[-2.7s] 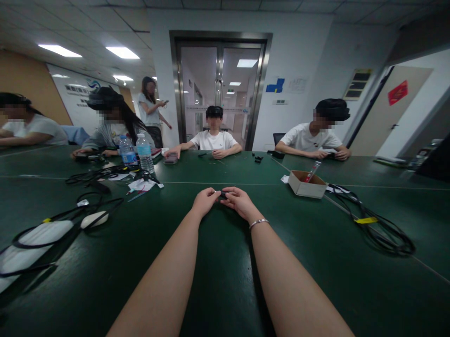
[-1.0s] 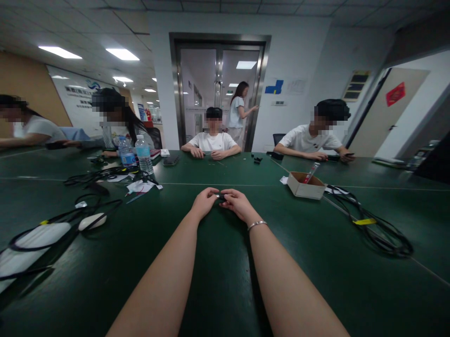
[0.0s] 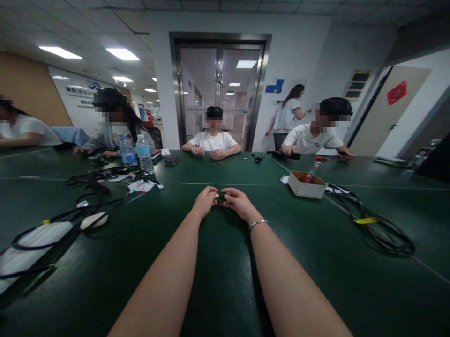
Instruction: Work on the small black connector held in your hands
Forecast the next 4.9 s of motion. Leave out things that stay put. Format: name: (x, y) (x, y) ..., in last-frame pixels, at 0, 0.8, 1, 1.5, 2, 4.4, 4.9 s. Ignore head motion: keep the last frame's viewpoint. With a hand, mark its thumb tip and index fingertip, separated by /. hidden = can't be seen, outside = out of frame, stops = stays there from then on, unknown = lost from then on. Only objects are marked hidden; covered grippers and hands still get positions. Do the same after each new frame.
small black connector: (221, 197) (222, 196) (222, 197) (221, 196) (220, 196) (160, 240) (228, 196)
left hand: (215, 191)/(218, 193) (218, 193)/(218, 195) (218, 193)/(218, 197) (217, 189)/(215, 204) (215, 188)/(214, 205) (158, 243)/(163, 240) (224, 194)/(224, 192)

